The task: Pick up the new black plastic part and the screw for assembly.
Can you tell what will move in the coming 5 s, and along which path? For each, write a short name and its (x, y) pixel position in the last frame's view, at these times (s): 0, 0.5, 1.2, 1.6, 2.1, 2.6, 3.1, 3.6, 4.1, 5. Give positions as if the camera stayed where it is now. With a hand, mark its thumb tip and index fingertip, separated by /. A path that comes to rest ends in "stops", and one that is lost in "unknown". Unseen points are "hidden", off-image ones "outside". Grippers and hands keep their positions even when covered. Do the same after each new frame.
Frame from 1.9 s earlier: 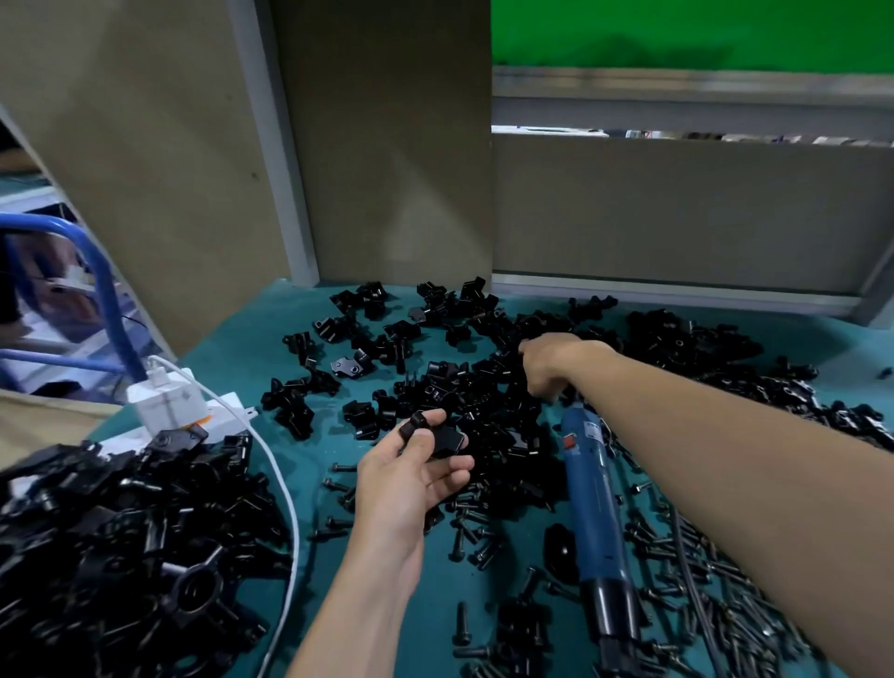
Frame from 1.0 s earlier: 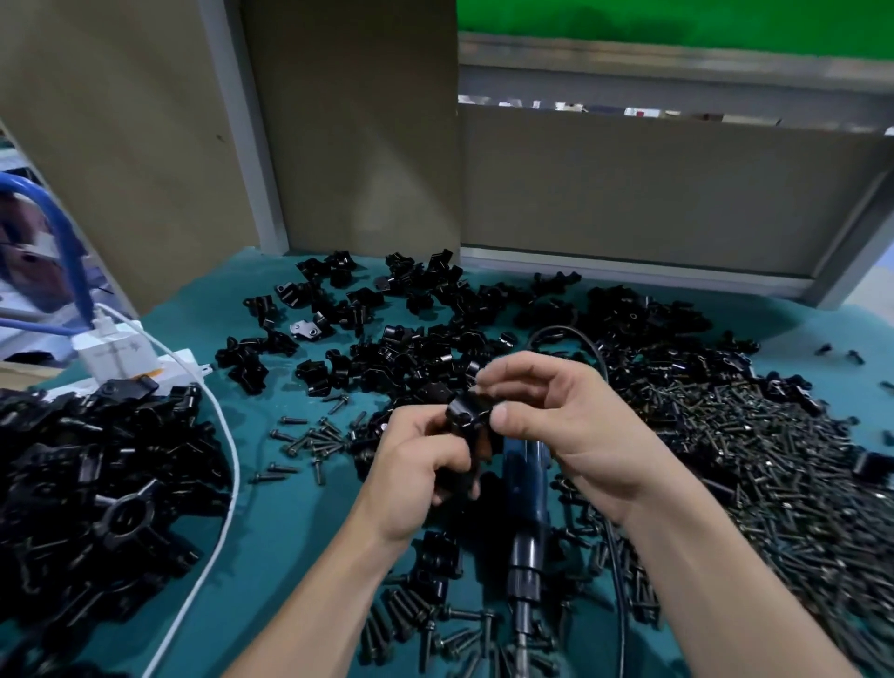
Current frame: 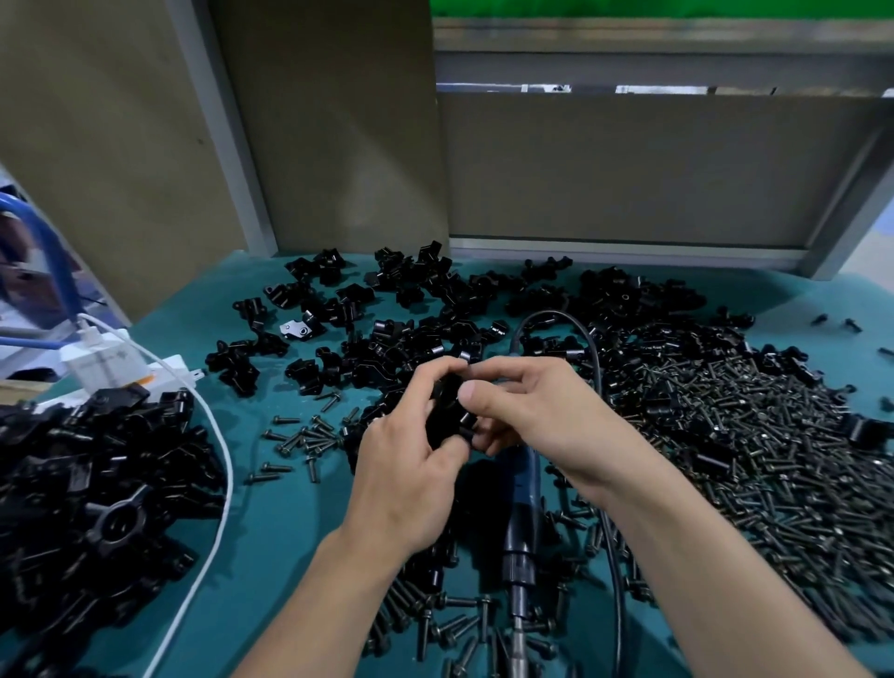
black plastic bracket: (444, 414) (440, 406) (436, 390) (425, 411) (409, 430) (428, 426) (419, 421) (424, 419) (424, 412) (427, 411)
small black plastic clamp: (458, 405) (454, 395) (462, 385) (437, 398) (417, 421) (440, 420) (438, 411) (445, 408) (438, 403) (446, 406)
left hand: (459, 443)/(474, 367) (473, 386)/(477, 396) (450, 372)/(458, 364) (428, 380)/(442, 371) (422, 421)/(427, 400) (455, 427)/(452, 397) (448, 418)/(447, 390) (457, 430)/(437, 398) (449, 425)/(451, 397) (445, 422)/(426, 380)
right hand: (460, 392)/(452, 381) (451, 383)/(461, 427) (460, 408)/(464, 376) (514, 388)/(515, 391) (576, 457)/(564, 444) (525, 392)/(532, 400) (455, 396)/(459, 413) (462, 384)/(462, 393) (451, 398)/(451, 406) (461, 406)/(458, 399)

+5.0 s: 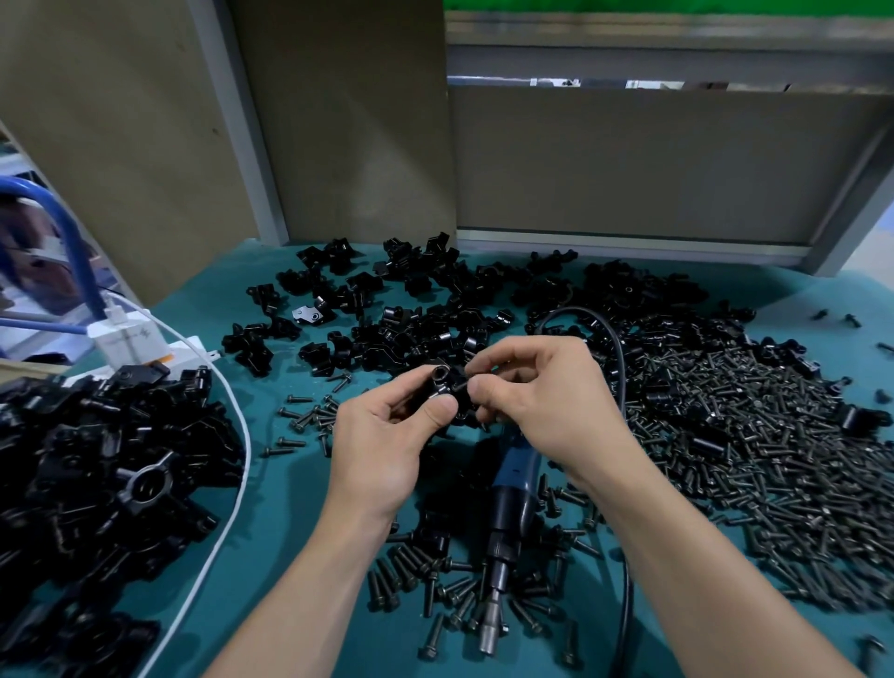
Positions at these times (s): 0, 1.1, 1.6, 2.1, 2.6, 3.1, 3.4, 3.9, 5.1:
black plastic bracket: (436, 389) (449, 402) (447, 403) (448, 405) (441, 397) (443, 402) stops
dark metal screw: (465, 377) (473, 393) (471, 395) hidden hidden hidden hidden hidden hidden
left hand: (453, 399)/(436, 360) (465, 411)/(447, 373) (468, 415)/(454, 378) (468, 413)/(464, 374) (465, 404)/(461, 358) (464, 411)/(447, 374) (463, 410)/(447, 374) (465, 411)/(452, 372) (469, 417)/(459, 380)
right hand: (468, 385)/(466, 378) (481, 384)/(475, 395) (474, 397)/(474, 406) (477, 373)/(503, 420) (470, 375)/(484, 417) (466, 374)/(490, 420) (471, 384)/(483, 419) stops

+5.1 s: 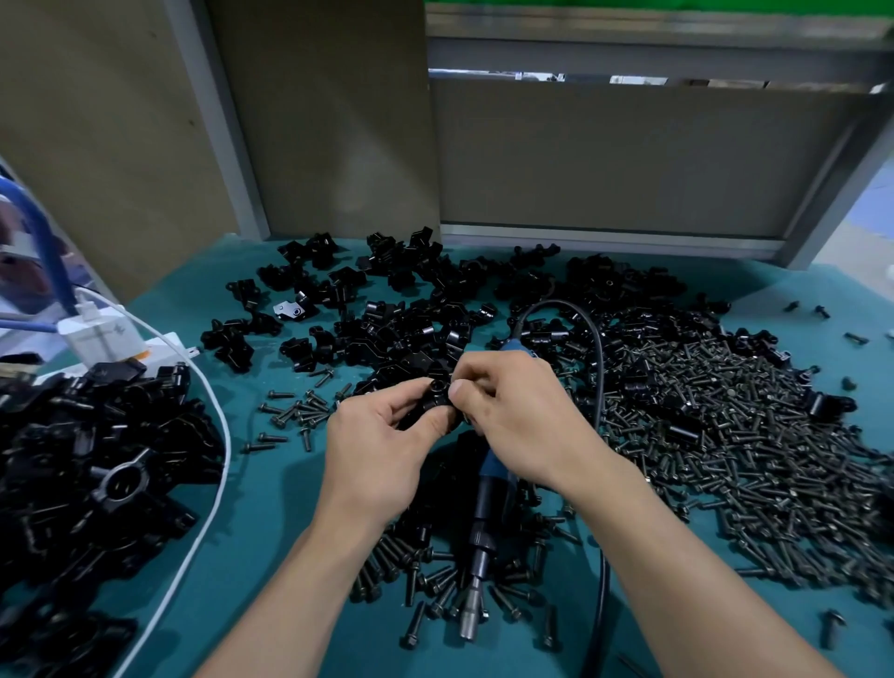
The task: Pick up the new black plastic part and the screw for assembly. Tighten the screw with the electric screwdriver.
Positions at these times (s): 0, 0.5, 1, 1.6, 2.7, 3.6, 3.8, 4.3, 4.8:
black plastic bracket: (427, 401) (427, 402) (430, 403) (400, 393) (417, 412) (420, 429) stops
small black plastic clamp: (440, 393) (440, 393) (443, 392) (411, 387) (428, 411) (428, 426) stops
blue electric screwdriver: (494, 475) (494, 475) (494, 475) (496, 448) (593, 338) (590, 334) (586, 329) (582, 343) (582, 344)
left hand: (451, 410)/(441, 372) (454, 410)/(454, 377) (468, 426)/(461, 372) (430, 402)/(421, 379) (448, 424)/(436, 409) (447, 454)/(444, 441) (444, 458)/(440, 448) (445, 449)/(437, 409) (446, 446)/(437, 434)
right hand: (452, 380)/(460, 412) (451, 368)/(482, 416) (453, 370)/(492, 417) (466, 408)/(532, 408) (570, 298)/(592, 308) (558, 295)/(578, 301) (555, 290)/(577, 299) (552, 306)/(574, 315) (551, 306)/(575, 315)

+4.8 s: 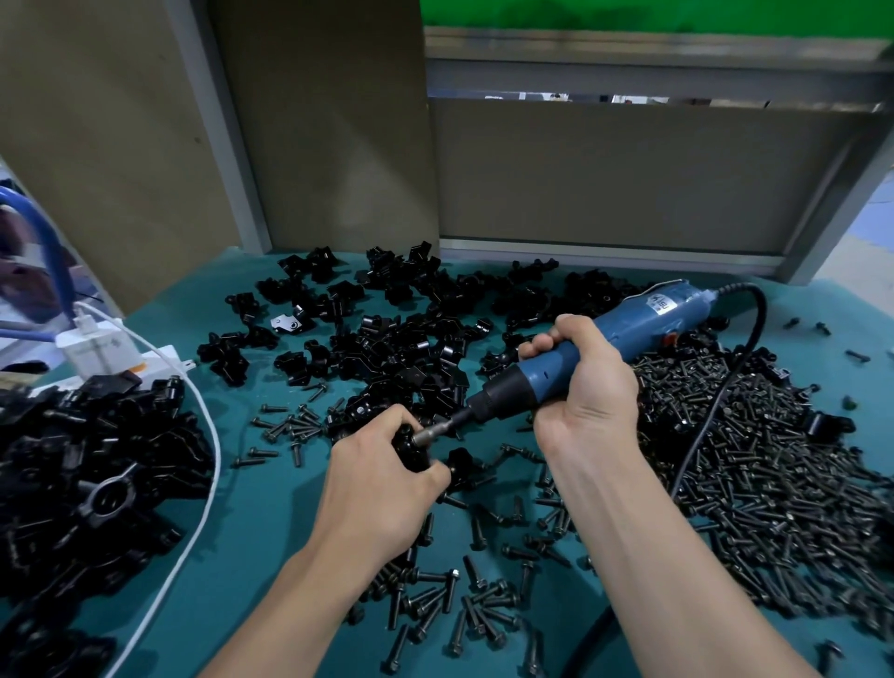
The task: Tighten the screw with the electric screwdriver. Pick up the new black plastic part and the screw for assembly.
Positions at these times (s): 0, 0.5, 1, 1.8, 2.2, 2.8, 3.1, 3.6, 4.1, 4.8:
black plastic bracket: (408, 446) (411, 447) (403, 444) (347, 411) (360, 412) (372, 417) (398, 429) (430, 440) (433, 452) (434, 460)
small black plastic clamp: (416, 446) (418, 448) (410, 446) (361, 408) (372, 412) (386, 418) (410, 427) (446, 437) (448, 450) (449, 457)
dark metal screw: hidden hidden hidden hidden hidden hidden hidden (474, 436) (464, 442) (461, 452)
blue electric screwdriver: (570, 362) (569, 362) (562, 365) (585, 378) (535, 388) (543, 399) stops
left hand: (436, 463)/(426, 451) (436, 465)/(430, 440) (433, 461)/(420, 430) (377, 429)/(368, 409) (394, 419)/(374, 387) (414, 424)/(393, 387) (435, 442)/(420, 408) (471, 465)/(463, 419) (460, 479)/(465, 433) (464, 494)/(475, 445)
right hand: (542, 323)/(565, 332) (546, 321)/(567, 330) (537, 322)/(563, 321) (603, 353)/(616, 349) (576, 369)/(575, 354) (546, 457)/(539, 460) (547, 461)/(521, 448) (478, 441)/(486, 433) (469, 435)/(484, 473) (470, 447)/(484, 473)

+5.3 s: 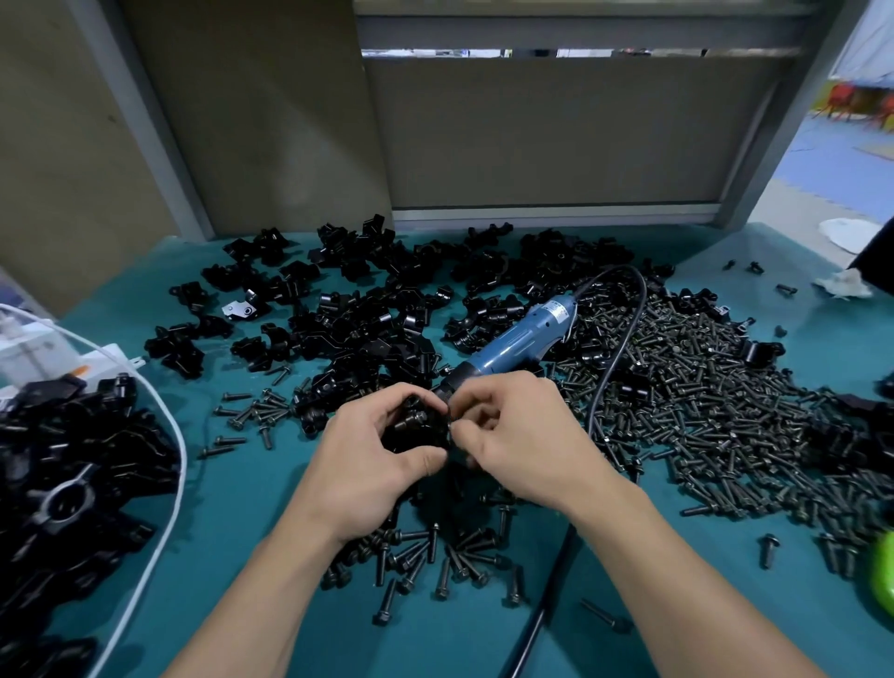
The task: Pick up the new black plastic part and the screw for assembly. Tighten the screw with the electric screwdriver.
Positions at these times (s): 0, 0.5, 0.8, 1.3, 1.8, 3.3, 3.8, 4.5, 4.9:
black plastic bracket: (413, 428) (409, 426) (406, 424) (412, 422) (406, 422) (408, 419) (410, 418) (380, 403) (370, 395)
small black plastic clamp: (427, 424) (423, 421) (420, 420) (426, 418) (420, 418) (422, 415) (424, 414) (395, 401) (385, 393)
dark metal screw: (447, 421) (440, 416) (435, 411) (441, 407) (437, 409) (437, 409) (441, 408) (411, 399) (403, 395)
left hand: (444, 454)/(449, 409) (440, 455)/(444, 405) (442, 453)/(443, 399) (443, 454)/(446, 399) (431, 449)/(437, 399) (436, 448)/(441, 411) (436, 446)/(440, 407) (415, 418)/(406, 384) (397, 402)/(386, 373)
right hand: (454, 423)/(450, 429) (444, 412)/(454, 439) (441, 414)/(444, 435) (449, 408)/(448, 426) (443, 414)/(450, 436) (441, 412)/(456, 440) (450, 412)/(447, 428) (502, 343)/(497, 355) (488, 320)/(545, 345)

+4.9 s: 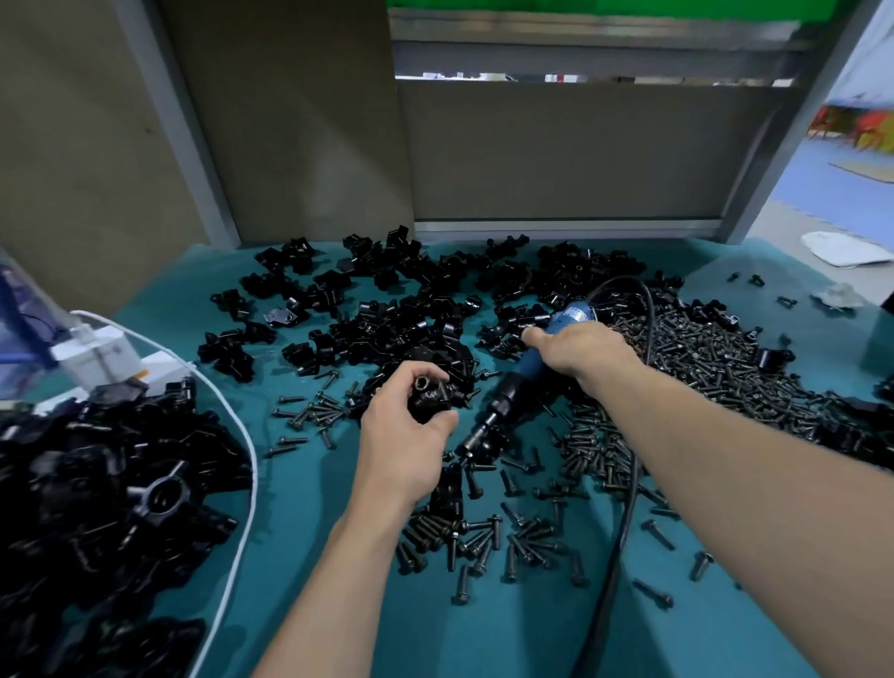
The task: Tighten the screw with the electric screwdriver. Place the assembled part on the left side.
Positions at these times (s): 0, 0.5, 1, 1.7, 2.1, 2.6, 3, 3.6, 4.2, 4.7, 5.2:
black plastic bracket: (429, 397) (424, 390) (442, 401) (452, 404) (450, 412) (442, 414) (443, 414) (432, 426) (366, 416) (59, 492) (37, 481)
small black plastic clamp: (443, 396) (437, 388) (455, 397) (466, 402) (465, 410) (456, 415) (457, 415) (446, 418) (289, 441) (82, 471) hidden
dark metal screw: (460, 397) (456, 388) (477, 389) (481, 398) (478, 409) hidden hidden hidden hidden hidden hidden
blue electric screwdriver: (534, 366) (573, 324) (606, 324) (610, 319) (606, 326) (597, 336) (600, 334) (625, 324) (540, 416) (529, 424) (529, 424)
left hand: (451, 404)/(447, 377) (451, 399)/(442, 375) (469, 412)/(464, 379) (477, 421)/(476, 377) (479, 431)/(479, 388) (472, 434)/(470, 390) (472, 430)/(472, 389) (445, 434)/(456, 405) (377, 381)/(382, 381) (56, 496)/(24, 479) (17, 551)/outside
right hand: (523, 329)/(576, 352) (591, 296)/(594, 307) (585, 288)/(603, 299) (574, 296)/(596, 294) (569, 299)/(591, 299) (556, 312)/(581, 310) (554, 309)/(580, 309) (596, 293)/(597, 288) (525, 380)/(567, 356) (125, 483)/(61, 448) (27, 476)/(17, 452)

